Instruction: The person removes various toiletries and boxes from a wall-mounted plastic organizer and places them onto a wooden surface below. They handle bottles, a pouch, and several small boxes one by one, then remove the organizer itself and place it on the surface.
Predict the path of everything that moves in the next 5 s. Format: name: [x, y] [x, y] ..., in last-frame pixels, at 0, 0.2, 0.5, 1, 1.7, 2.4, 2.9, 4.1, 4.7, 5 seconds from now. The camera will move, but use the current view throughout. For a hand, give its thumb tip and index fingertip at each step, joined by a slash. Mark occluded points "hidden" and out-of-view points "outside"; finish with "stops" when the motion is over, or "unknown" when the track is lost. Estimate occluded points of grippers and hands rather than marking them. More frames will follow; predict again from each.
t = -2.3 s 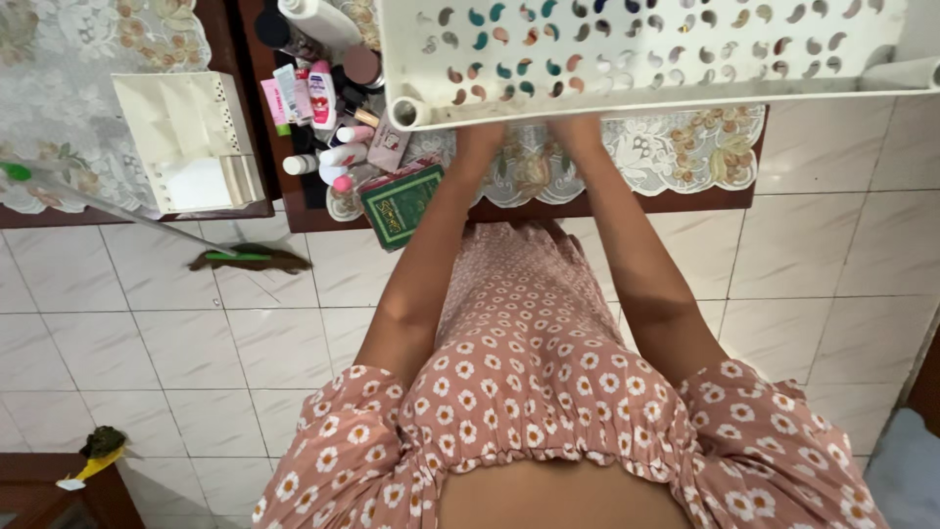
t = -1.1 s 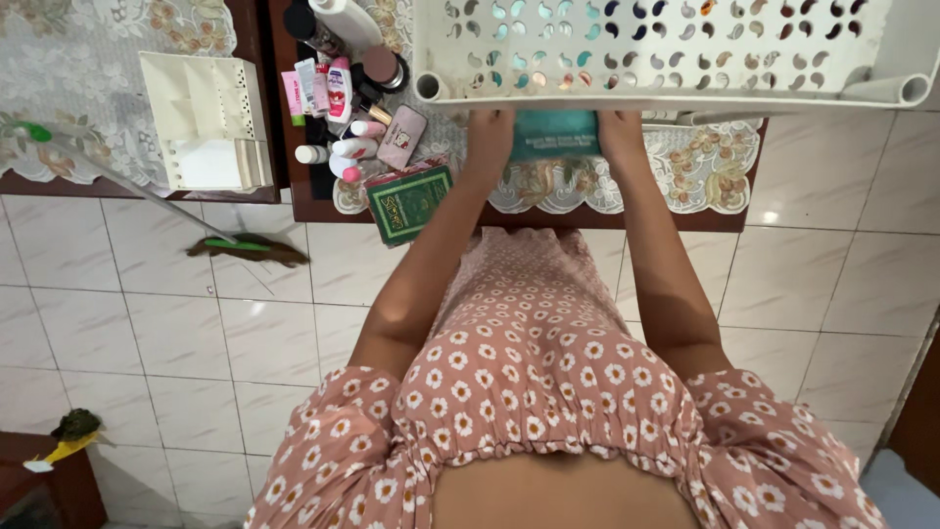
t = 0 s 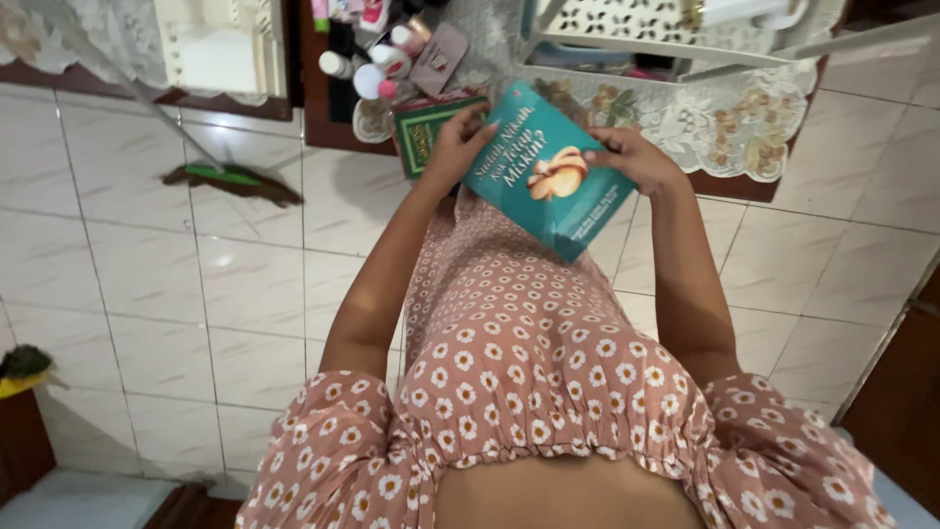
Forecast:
teal book: [546, 169] [506, 151] [483, 165] [463, 149] [452, 137] [443, 142] stops
white and gold handheld appliance: hidden hidden hidden hidden hidden hidden hidden hidden [766, 68] [671, 150]
left hand: [492, 125]/[486, 102] [447, 134]/[445, 117] [431, 163]/[427, 153] [423, 163]/[417, 146] [418, 153]/[416, 147] [515, 163]/[517, 143] [625, 102]/[634, 79] [646, 57]/[662, 35] [669, 120]/[668, 67] [585, 191]/[588, 148]
right hand: [586, 157]/[574, 139] [571, 126]/[562, 125] [535, 149]/[530, 147] [503, 147]/[505, 135] [490, 139]/[504, 111] [576, 139]/[572, 123] [699, 103]/[704, 85] [673, 27]/[694, 5] [710, 60]/[738, 32] [630, 141]/[651, 120]

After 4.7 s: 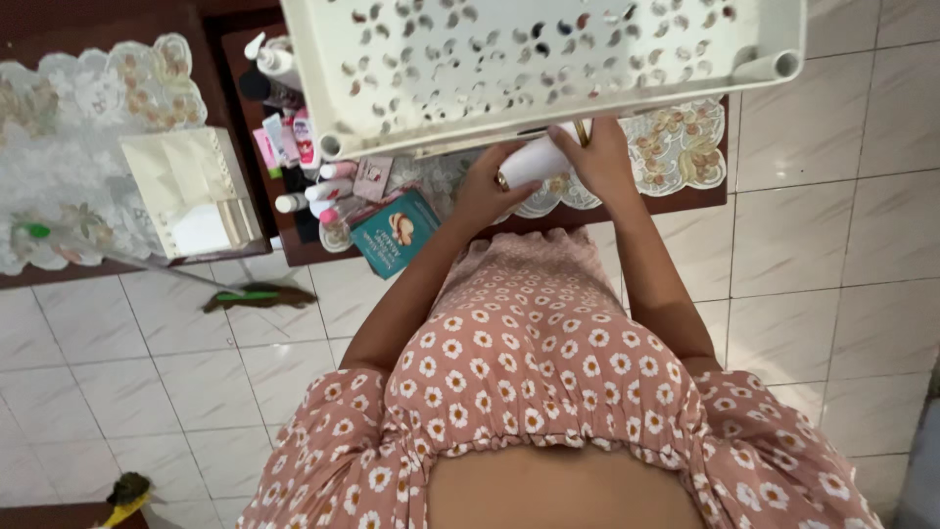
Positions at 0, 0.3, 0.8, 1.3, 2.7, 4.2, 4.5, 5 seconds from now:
white and gold handheld appliance: [546, 153] [517, 220] [482, 267] [433, 256] [398, 179] [387, 173] stops
left hand: [538, 187]/[526, 146] [497, 258]/[493, 220] [463, 293]/[460, 270] [423, 285]/[417, 269] [397, 230]/[394, 220] [487, 180]/[489, 163] [508, 117]/[509, 95] [500, 78]/[491, 58]
right hand: [554, 133]/[572, 103] [518, 209]/[535, 185] [490, 257]/[496, 241] [465, 256]/[462, 253] [406, 184]/[414, 188] [544, 145]/[545, 139] [561, 95]/[569, 81] [524, 69]/[548, 50]

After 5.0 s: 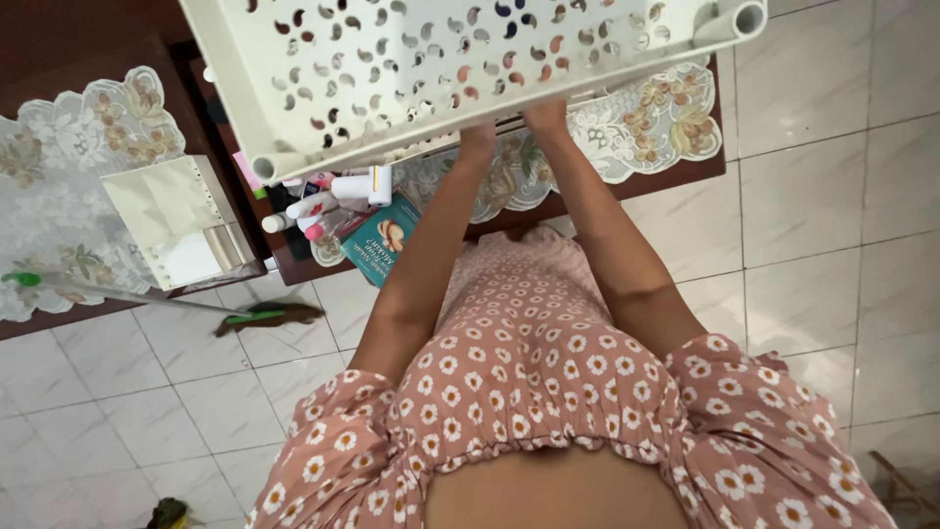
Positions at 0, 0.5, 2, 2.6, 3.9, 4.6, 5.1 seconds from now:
round navy blue case: hidden hidden [451, 269] [391, 332] [309, 270] stops
left hand: [491, 84]/[479, 64] [490, 80]/[480, 55] [451, 304]/[423, 251] [407, 354]/[373, 315] [353, 325]/[334, 315] [367, 309]/[348, 295] [442, 279]/[431, 252]
right hand: [515, 71]/[539, 49] [484, 85]/[497, 60] [470, 301]/[456, 247] [402, 367]/[366, 323] [327, 281]/[295, 254] [345, 303]/[320, 277] [443, 285]/[427, 251]

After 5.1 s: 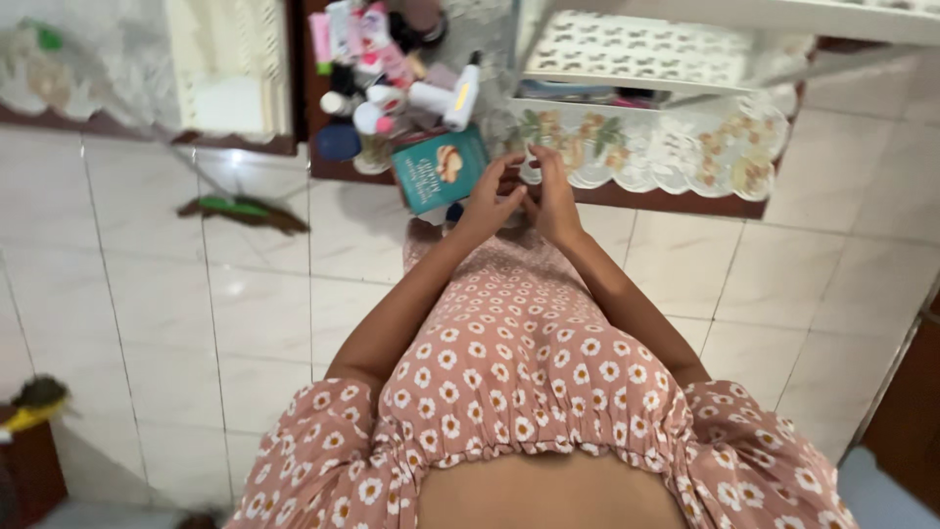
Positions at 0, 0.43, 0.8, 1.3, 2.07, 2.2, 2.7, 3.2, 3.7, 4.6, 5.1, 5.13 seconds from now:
small jar with orange-labelled lid: hidden hidden hidden hidden [693, 16] [698, 34] [619, 134] [500, 201] [429, 246] [395, 188] [388, 178] [388, 178]
left hand: [523, 189]/[522, 158] [633, 154]/[638, 115] [663, 78]/[654, 45] [652, 12]/outside [657, 35]/[654, 28] [670, 36]/[668, 34] [600, 139]/[594, 117] [491, 214]/[475, 192] [425, 259]/[404, 245] [415, 230]/[403, 222] [410, 223]/[395, 215] [410, 224]/[396, 216]
right hand: [524, 194]/[532, 147] [652, 144]/[689, 101] [701, 75]/[741, 46] [661, 40]/[677, 22] [669, 30]/[727, 11] [677, 33]/[738, 14] [608, 149]/[653, 112] [492, 233]/[508, 187] [432, 278]/[424, 235] [399, 206]/[388, 167] [400, 190]/[375, 161] [400, 190]/[376, 162]

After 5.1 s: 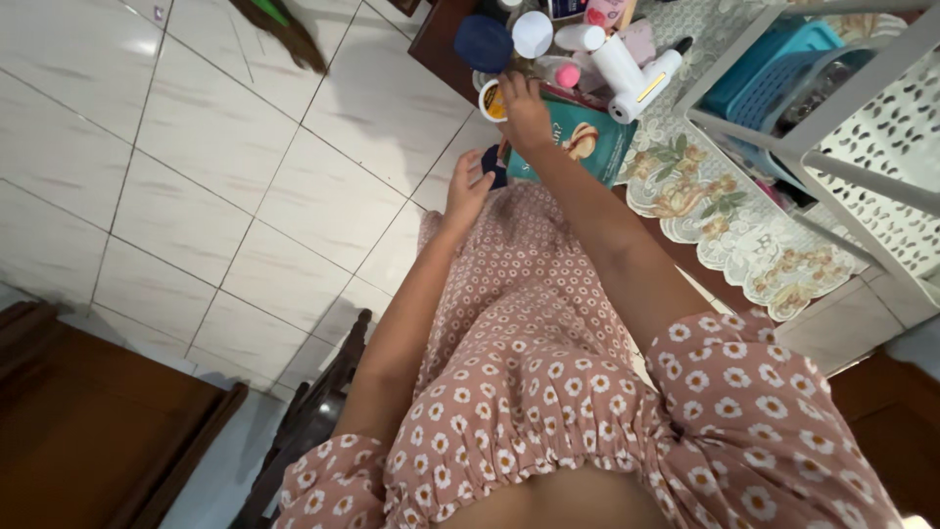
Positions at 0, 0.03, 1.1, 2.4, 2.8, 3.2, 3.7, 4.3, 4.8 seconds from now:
small jar with orange-labelled lid: [496, 101] [497, 102] [484, 105] [484, 78] stops
blue plastic container with white holed tray: hidden hidden hidden hidden hidden hidden hidden [759, 217] [716, 267]
left hand: [491, 175]/[479, 152] [490, 176]/[478, 153] [490, 197]/[484, 175] [705, 224]/[709, 207] [757, 143]/[753, 117] [775, 120]/[749, 94] [772, 130]/[764, 109] [706, 214]/[707, 184] [648, 267]/[646, 242]
right hand: [502, 126]/[501, 75] [501, 126]/[500, 76] [500, 127]/[496, 91] [746, 275]/[759, 268] [797, 220]/[805, 211] [823, 184]/[823, 183] [844, 181]/[830, 171] [763, 269]/[784, 254] [738, 320]/[753, 301]

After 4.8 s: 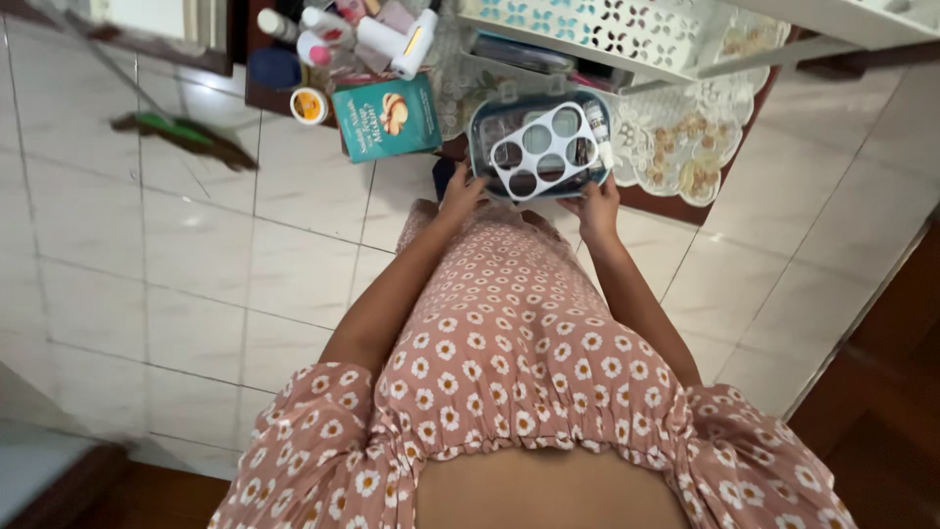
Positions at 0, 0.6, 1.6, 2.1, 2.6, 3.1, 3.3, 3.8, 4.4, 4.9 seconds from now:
blue plastic container with white holed tray: [540, 147] [432, 186] [300, 149] [223, 38] outside outside outside outside outside outside
left hand: [484, 178]/[478, 159] [397, 215]/[376, 180] [298, 195]/[252, 152] [239, 122]/[187, 73] outside outside outside outside outside outside
right hand: [585, 184]/[592, 161] [515, 191]/[508, 160] [432, 143]/[421, 114] [382, 54]/[367, 19] outside outside outside outside outside outside

